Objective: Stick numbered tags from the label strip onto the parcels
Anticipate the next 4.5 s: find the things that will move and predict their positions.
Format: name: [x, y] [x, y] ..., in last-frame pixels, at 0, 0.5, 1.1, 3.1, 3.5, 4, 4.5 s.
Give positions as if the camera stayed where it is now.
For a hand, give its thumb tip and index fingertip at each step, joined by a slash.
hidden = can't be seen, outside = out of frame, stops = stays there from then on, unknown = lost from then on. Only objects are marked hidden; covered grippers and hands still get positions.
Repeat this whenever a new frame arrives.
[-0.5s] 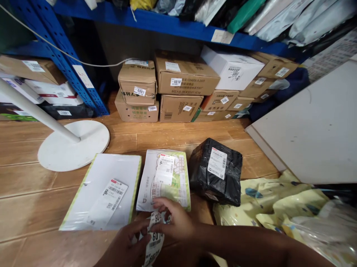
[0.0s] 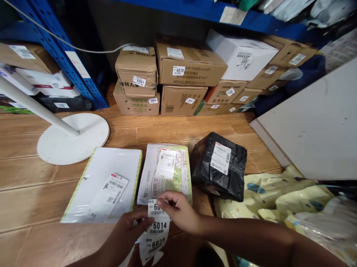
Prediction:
white strip of numbered labels: [156, 233] [153, 232] [154, 238] [145, 251] [143, 249] [150, 243] [142, 252]
left hand: [155, 218]/[157, 222] [155, 213]/[156, 217] [146, 236]/[150, 229] [140, 256]/[141, 252] [145, 228]/[150, 214] [142, 218]/[144, 222] [139, 229]/[138, 232]
right hand: [156, 202]/[156, 207] [158, 208]/[158, 196] [161, 217]/[165, 224] unknown

